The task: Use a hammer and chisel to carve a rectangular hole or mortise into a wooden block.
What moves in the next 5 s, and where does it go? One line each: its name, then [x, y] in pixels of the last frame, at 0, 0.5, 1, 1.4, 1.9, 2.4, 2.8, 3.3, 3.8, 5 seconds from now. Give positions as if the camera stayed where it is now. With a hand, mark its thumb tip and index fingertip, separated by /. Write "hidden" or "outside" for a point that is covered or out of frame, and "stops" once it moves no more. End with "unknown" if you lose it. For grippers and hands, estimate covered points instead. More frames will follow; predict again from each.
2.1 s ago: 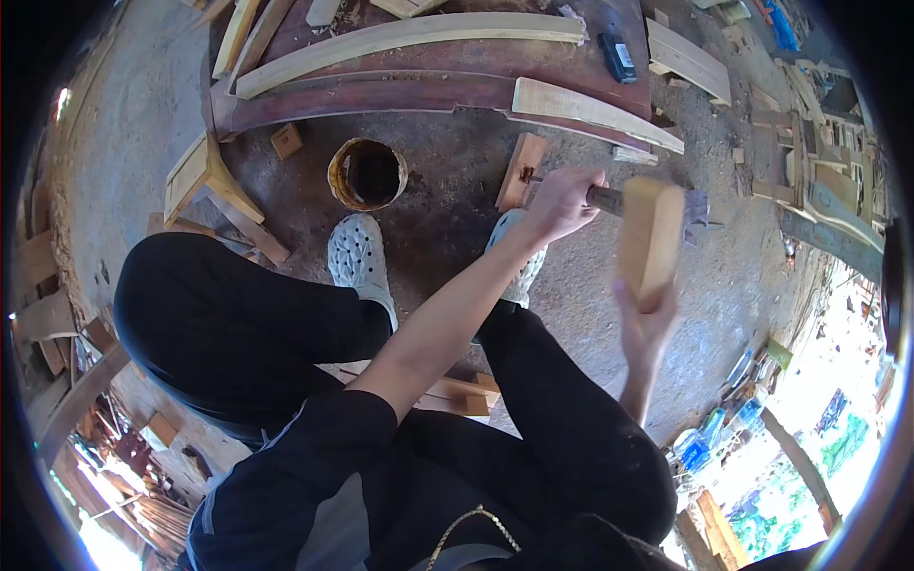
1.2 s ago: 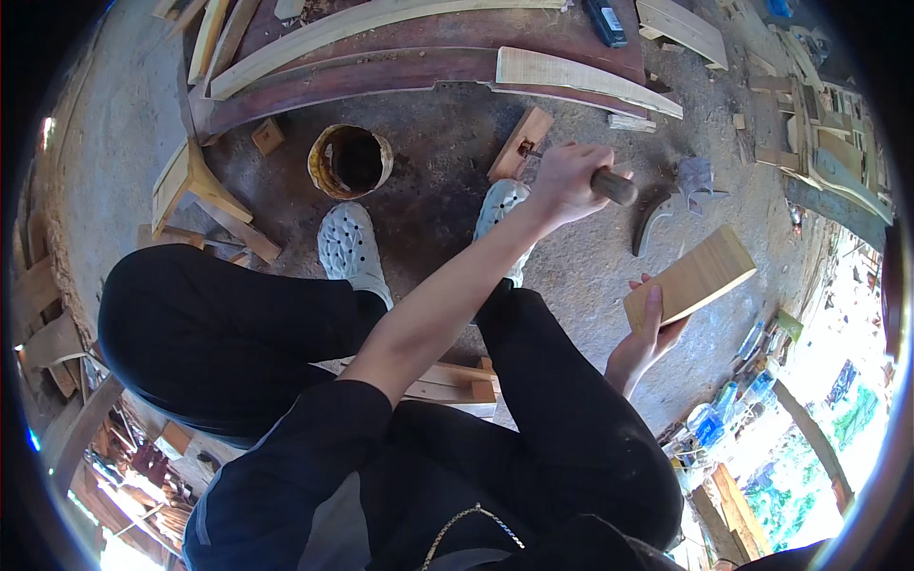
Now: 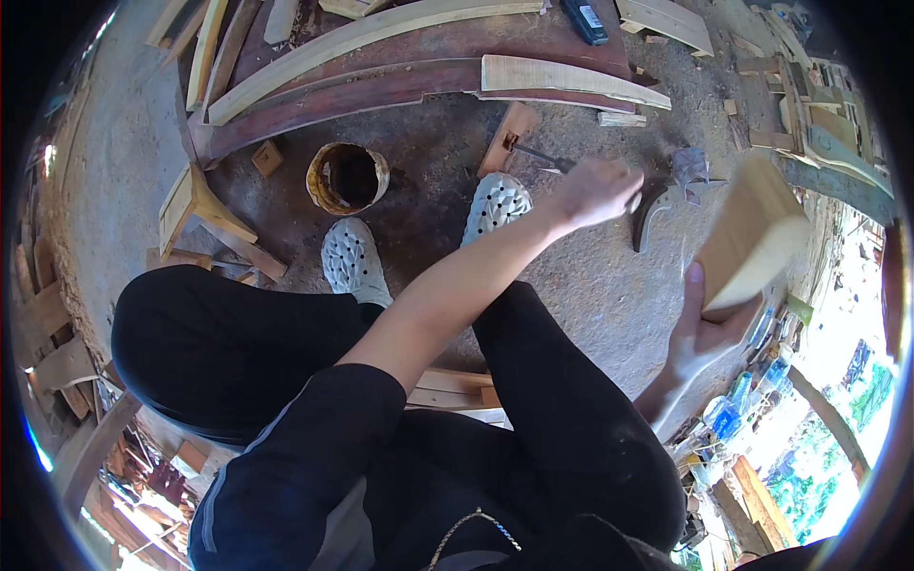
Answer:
wooden-handled chisel: [578, 171] [579, 183] [572, 173] [572, 169] [571, 167] [571, 156] [573, 157] [578, 158] [558, 143] [570, 147]
pale wooden block mallet: [747, 236] [694, 187] [696, 210] [693, 213] [691, 214] [730, 224] [655, 205] [712, 280] [749, 278] [686, 240]
left hand: [629, 196]/[625, 194] [634, 212]/[629, 206] [623, 186]/[614, 187] [623, 180]/[613, 181] [619, 179]/[611, 178] [615, 161]/[606, 159] [611, 156]/[600, 153] [617, 157]/[604, 156] [612, 145]/[599, 143] [621, 141]/[597, 147]
right hand: [702, 263]/[750, 262] [649, 225]/[697, 210] [654, 239]/[690, 237] [647, 242]/[684, 238] [650, 243]/[687, 235] [666, 257]/[687, 239] [630, 251]/[649, 224] [633, 255]/[652, 234] [714, 259]/[714, 242] [666, 253]/[683, 238]

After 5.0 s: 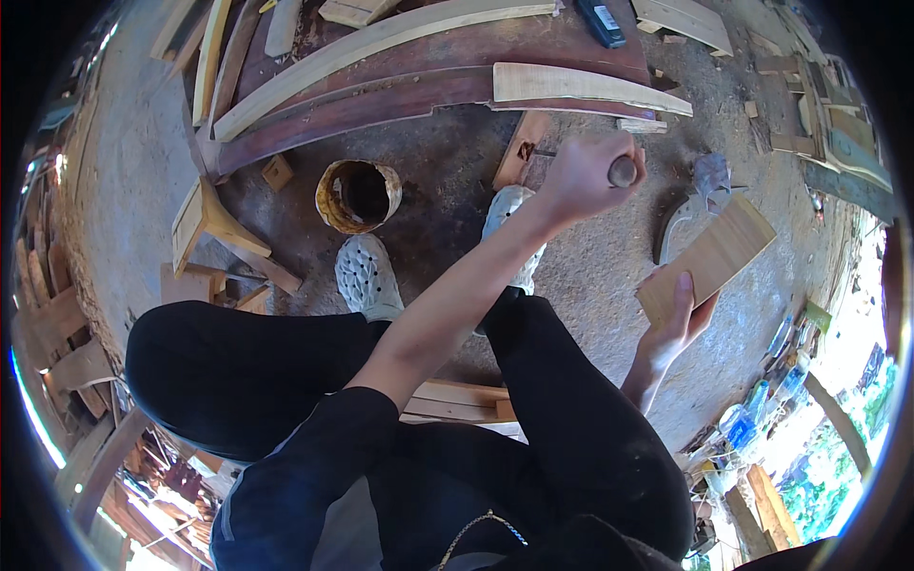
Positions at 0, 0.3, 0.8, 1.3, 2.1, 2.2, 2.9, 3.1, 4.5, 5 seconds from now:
wooden-handled chisel: [591, 164] [595, 174] [578, 151] [594, 164] [587, 136] [570, 136] [593, 127] [574, 146] [439, 176] [601, 224]
pale wooden block mallet: [708, 261] [710, 261] [714, 241] [757, 313] [794, 387] [642, 171] [786, 296] [657, 178] [666, 236] [676, 234]
left hand: [644, 158]/[619, 165] [650, 185]/[628, 186] [629, 148]/[608, 152] [630, 165]/[621, 163] [646, 133]/[635, 128] [633, 128]/[622, 123] [634, 126]/[623, 120] [635, 148]/[624, 145] [501, 161]/[513, 156] [658, 238]/[630, 234]
right hand: [687, 276]/[706, 259] [688, 277]/[706, 259] [703, 269]/[718, 252] [684, 276]/[700, 252] [748, 277]/[757, 252] [661, 224]/[684, 213] [727, 238]/[753, 240] [637, 221]/[677, 196] [644, 247]/[663, 246] [644, 253]/[665, 247]

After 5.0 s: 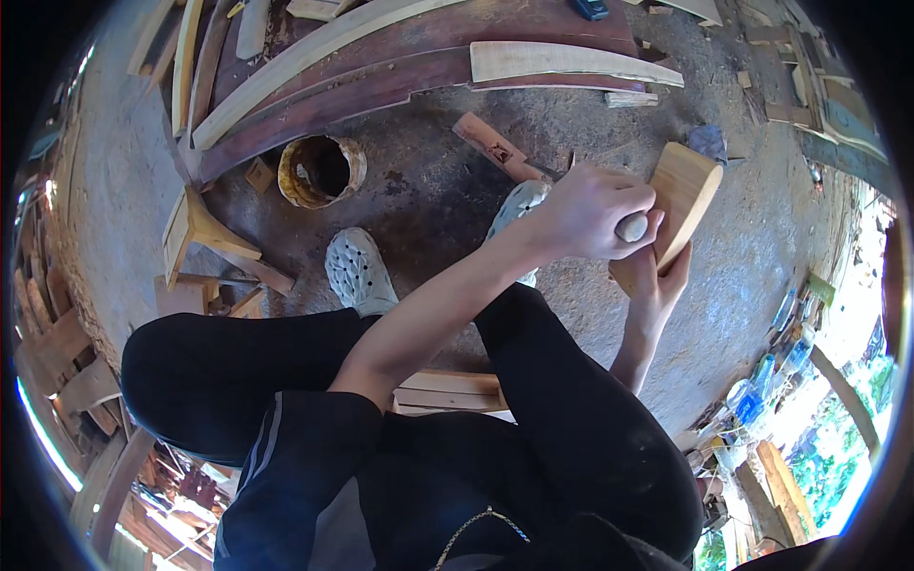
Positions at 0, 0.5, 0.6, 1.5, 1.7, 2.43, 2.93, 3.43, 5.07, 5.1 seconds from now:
wooden-handled chisel: [594, 204] [573, 186] [572, 184] [561, 175] [560, 167] [582, 167] [549, 161] [576, 166] [552, 158] [555, 164]
pale wooden block mallet: [674, 211] [678, 216] [679, 216] [686, 216] [686, 211] [783, 262] [638, 192] [672, 211] [667, 252] [666, 251]
left hand: [655, 216]/[626, 213] [630, 198]/[610, 194] [628, 196]/[608, 192] [616, 176]/[593, 176] [611, 164]/[586, 167] [629, 166]/[607, 155] [610, 168]/[593, 167] [624, 169]/[611, 164] [590, 151]/[565, 158] [596, 161]/[571, 165]

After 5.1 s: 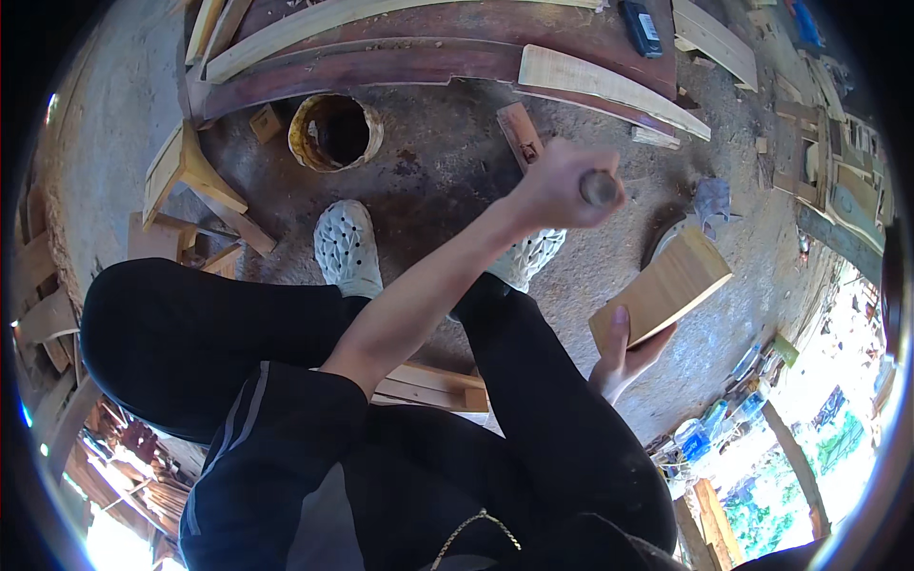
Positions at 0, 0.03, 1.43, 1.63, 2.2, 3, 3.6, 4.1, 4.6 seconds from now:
wooden-handled chisel: [578, 177] [580, 183] [585, 198] [574, 193] [585, 189] [493, 100] [596, 208] [594, 199] [597, 190]
pale wooden block mallet: [663, 290] [661, 288] [724, 294] [639, 258] [654, 243] [642, 266] [656, 277] [658, 277] [755, 408]
left hand: [616, 180]/[592, 180] [620, 191]/[596, 189] [619, 217]/[605, 206] [623, 213]/[609, 203] [612, 202]/[608, 188] [536, 85]/[518, 98] [624, 232]/[618, 215] [621, 222]/[615, 205] [621, 209]/[615, 196]
right hand: [623, 309]/[665, 298] [622, 308]/[664, 297] [647, 312]/[680, 287] [619, 306]/[660, 277] [624, 288]/[660, 268] [610, 291]/[642, 273] [638, 295]/[638, 283] [638, 295]/[641, 280] [712, 368]/[742, 344]

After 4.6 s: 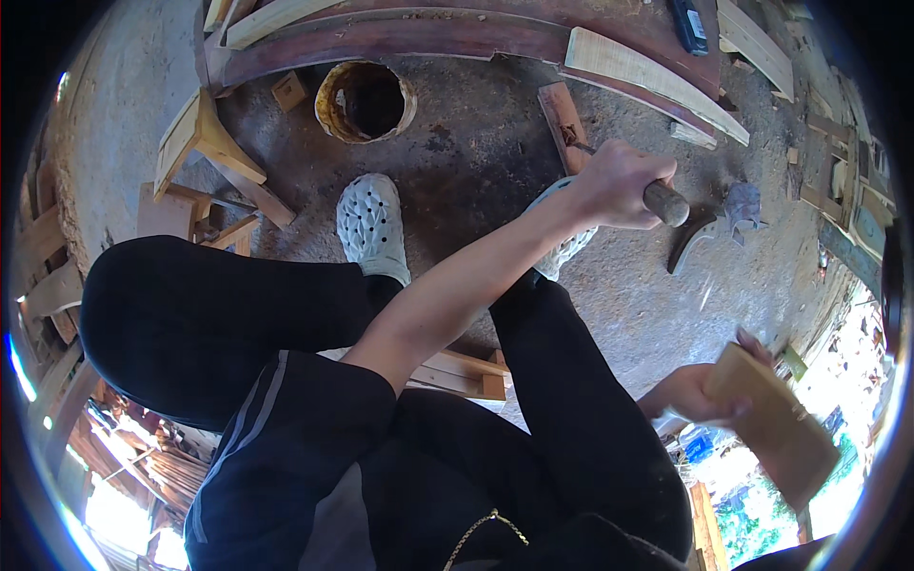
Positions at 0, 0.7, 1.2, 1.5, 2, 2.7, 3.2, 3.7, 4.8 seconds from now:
wooden-handled chisel: [637, 183] [639, 177] [645, 185] [620, 139] [542, 81] [637, 164] [636, 180] [644, 171] [635, 188]
pale wooden block mallet: [773, 424] [737, 281] [786, 404] [760, 321] [712, 289] [749, 317] [752, 309] [777, 403] [738, 272]
left hand: [659, 206]/[655, 192] [664, 194]/[656, 182] [666, 202]/[663, 191] [653, 144]/[637, 143] [581, 69]/[561, 81] [664, 161]/[640, 162] [667, 193]/[653, 182] [669, 193]/[657, 182] [661, 203]/[652, 193]
right hand: [737, 379]/[766, 357] [690, 303]/[717, 276] [663, 279]/[703, 262] [726, 316]/[733, 289] [695, 302]/[695, 284] [715, 317]/[721, 291] [722, 332]/[735, 301] [727, 316]/[751, 289] [678, 297]/[711, 278]

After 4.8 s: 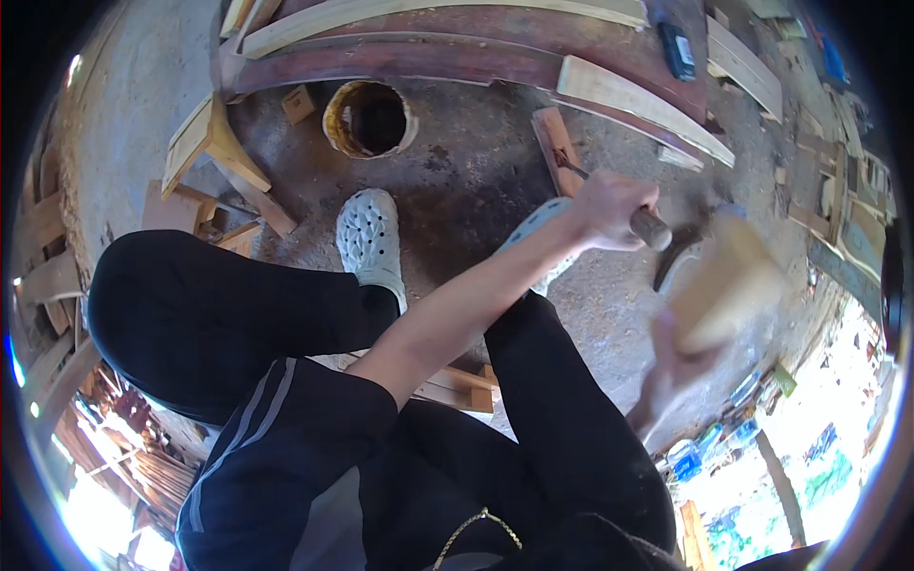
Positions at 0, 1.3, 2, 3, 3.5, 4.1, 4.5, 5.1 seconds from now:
wooden-handled chisel: [624, 207] [552, 128] [606, 174] [632, 195] [628, 191] [643, 193] [622, 213] [609, 204]
pale wooden block mallet: [721, 285] [667, 277] [711, 314] [753, 284] [692, 239] [760, 385] [712, 284] [688, 268]
left hand: [649, 222]/[640, 211] [591, 112]/[570, 123] [638, 169]/[614, 172] [661, 203]/[649, 193] [665, 204]/[656, 193] [669, 204]/[661, 192] [639, 240]/[638, 226] [620, 238]/[630, 223]
right hand: [663, 309]/[696, 292] [642, 285]/[659, 291] [653, 303]/[675, 274] [698, 317]/[730, 293] [712, 317]/[743, 295] [710, 344]/[730, 321] [690, 286]/[709, 283] [667, 277]/[676, 275]

